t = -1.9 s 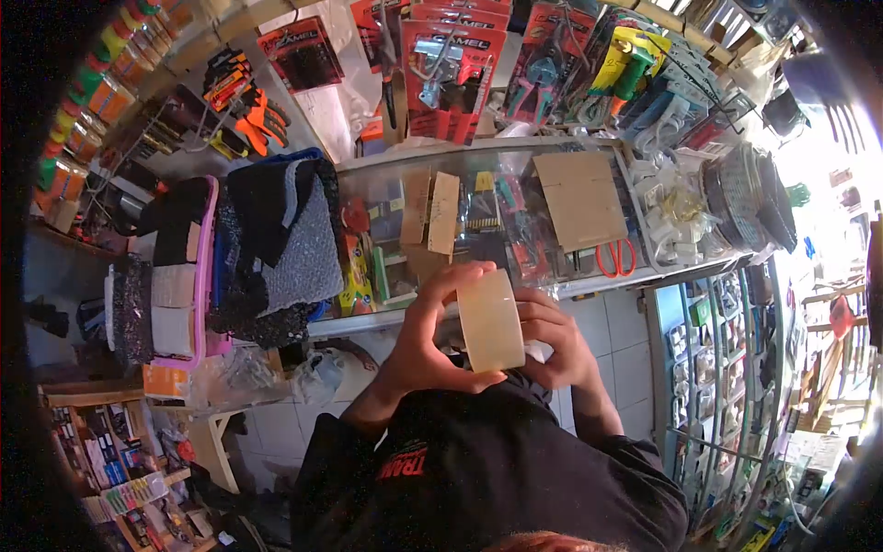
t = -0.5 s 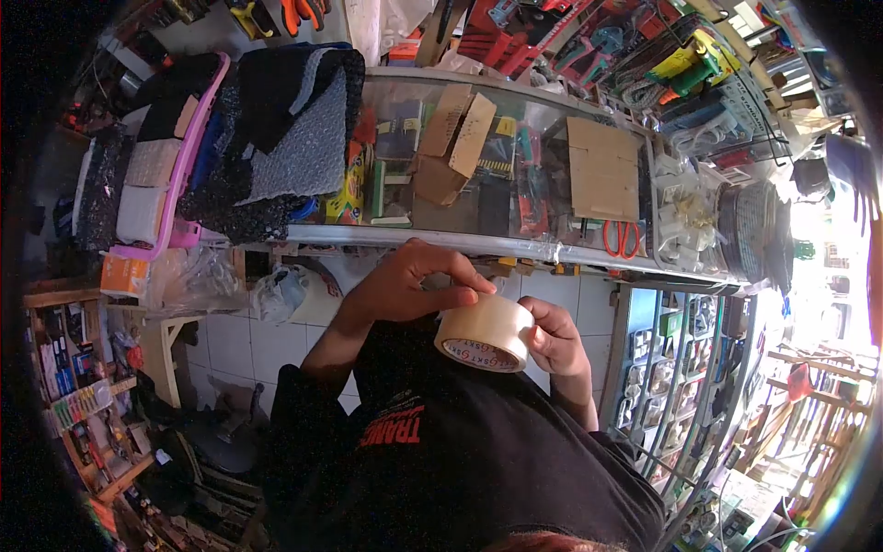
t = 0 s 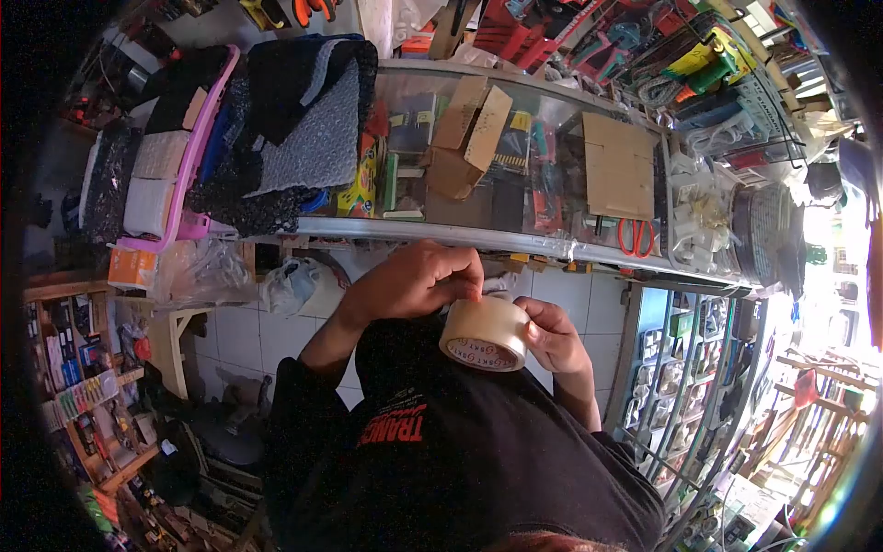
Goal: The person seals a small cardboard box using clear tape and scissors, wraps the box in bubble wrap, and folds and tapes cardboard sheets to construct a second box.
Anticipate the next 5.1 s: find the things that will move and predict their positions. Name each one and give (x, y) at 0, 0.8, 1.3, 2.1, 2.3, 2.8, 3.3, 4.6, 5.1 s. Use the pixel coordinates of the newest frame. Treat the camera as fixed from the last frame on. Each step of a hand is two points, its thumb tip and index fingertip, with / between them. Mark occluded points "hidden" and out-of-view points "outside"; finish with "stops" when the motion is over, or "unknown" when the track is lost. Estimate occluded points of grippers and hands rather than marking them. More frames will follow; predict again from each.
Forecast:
roll of clear tape: (484, 334) (489, 307) (487, 303) (491, 265) (502, 265) (519, 277) (539, 245) (561, 175) (558, 182)
orange-handled scissors: (635, 233) (635, 233) (635, 233) (635, 233) (635, 233) (635, 233) (635, 233) (630, 241) (657, 296)
left hand: (480, 298)/(472, 288) (475, 262)/(462, 256) (471, 278)/(485, 258) (452, 212)/(449, 212) (473, 211)/(469, 208) (506, 248)/(507, 228) (562, 215)/(556, 204) (574, 156)/(575, 147) (573, 161)/(574, 152)
right hand: (528, 324)/(502, 327) (541, 285)/(509, 285) (535, 279)/(505, 279) (527, 236)/(514, 256) (531, 241)/(526, 255) (549, 251)/(541, 266) (561, 230)/(531, 226) (630, 246)/(651, 238) (654, 310)/(666, 297)

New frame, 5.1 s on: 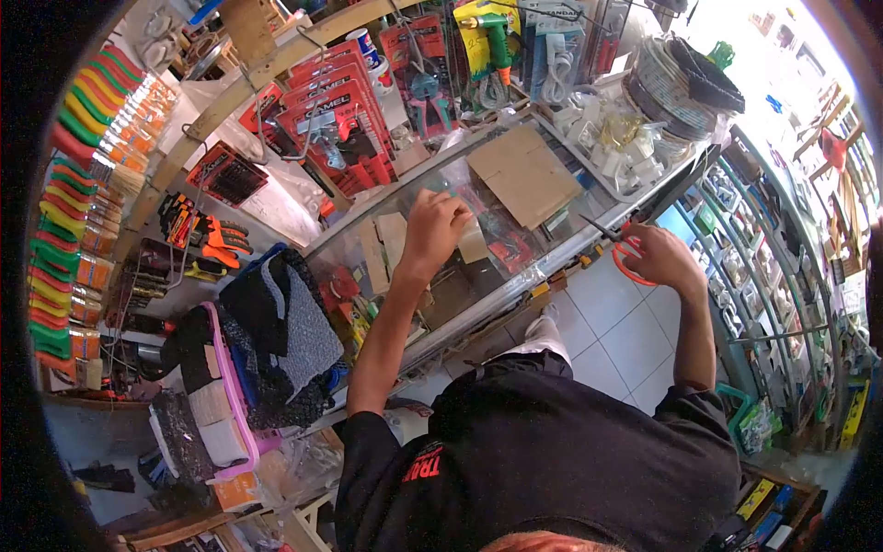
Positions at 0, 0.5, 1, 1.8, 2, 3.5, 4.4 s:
roll of clear tape: (472, 241) (473, 248) (480, 267) (481, 264) (486, 260) (466, 260) (441, 266)
orange-handled scissors: (620, 246) (544, 250) (525, 244) (526, 237) (525, 236) (511, 225) (549, 191)
left hand: (468, 218)/(463, 211) (470, 224)/(463, 222) (477, 235)/(470, 230) (481, 233)/(474, 228) (482, 232)/(474, 227) (463, 227)/(431, 188) (481, 260)/(477, 217)
right hand: (625, 259)/(629, 239) (545, 256)/(542, 215) (527, 255)/(524, 217) (528, 245)/(520, 211) (524, 249)/(519, 209) (525, 232)/(510, 210) (549, 203)/(547, 175)

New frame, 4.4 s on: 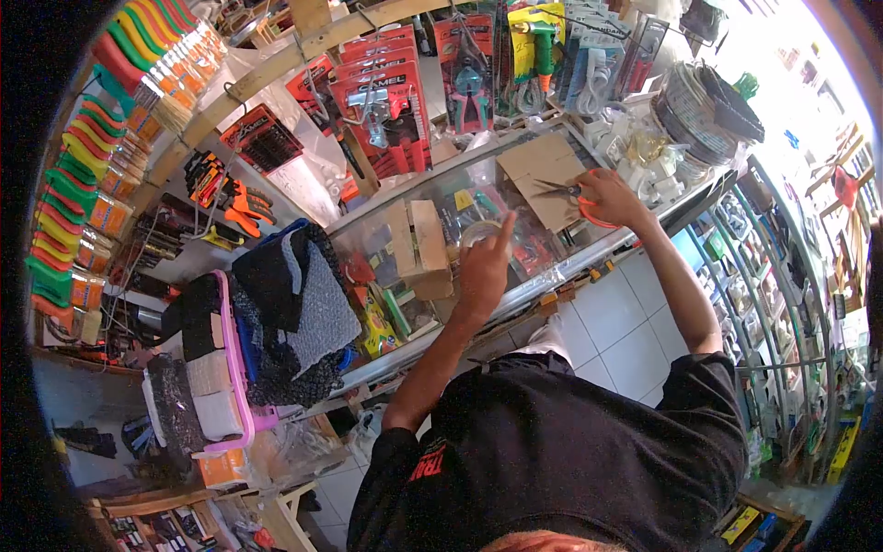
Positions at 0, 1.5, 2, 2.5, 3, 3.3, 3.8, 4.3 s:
small cardboard box: (419, 246) (419, 246) (418, 248) (408, 272) (399, 277) stops
left hand: (506, 256)/(508, 213) (434, 243)/(395, 208) (450, 253)/(397, 222) (397, 296)/(403, 254) (437, 287)/(420, 248) (438, 285)/(422, 247) (437, 286)/(412, 256) (433, 289)/(418, 259)
right hand: (575, 209)/(576, 182) (496, 252)/(498, 233) (498, 253)/(493, 246) (507, 254)/(502, 252) (480, 260)/(474, 251) (455, 259)/(451, 239) (440, 270)/(435, 236) (436, 289)/(423, 245)

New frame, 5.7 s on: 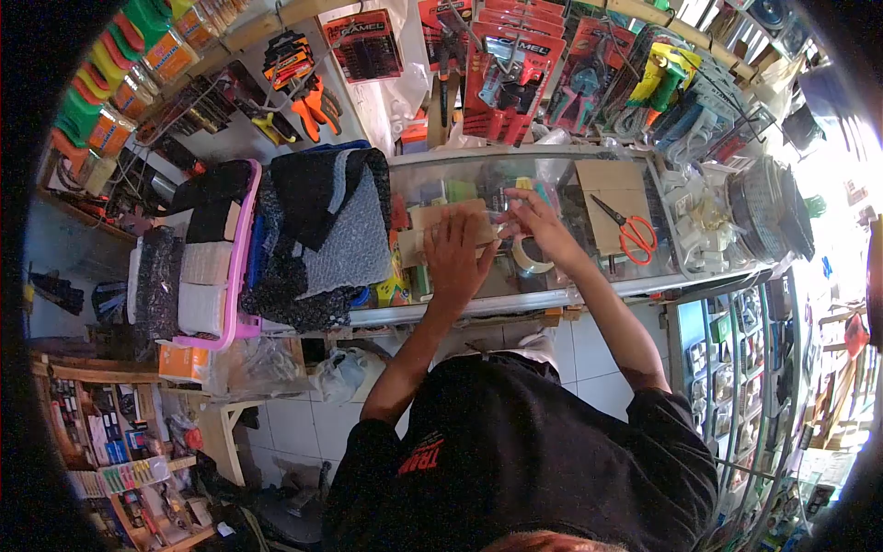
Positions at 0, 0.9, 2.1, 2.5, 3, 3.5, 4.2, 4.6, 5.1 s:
small cardboard box: (446, 232) (446, 231) (447, 231) (447, 231) (446, 231) (441, 234) (468, 226) (475, 221) (468, 227)
left hand: (496, 242)/(473, 212) (492, 247)/(481, 216) (492, 252)/(478, 215) (489, 251)/(476, 213) (489, 253)/(476, 216) (487, 246)/(486, 197) (482, 260)/(435, 244) (487, 273)/(445, 254) (346, 308)/(342, 291)
right hand: (514, 203)/(506, 193) (502, 208)/(498, 203) (483, 219)/(493, 220) (480, 213)/(491, 225) (485, 215)/(492, 222) (532, 244)/(526, 230) (560, 258)/(550, 249) (546, 266)/(536, 256) (520, 310)/(509, 301)

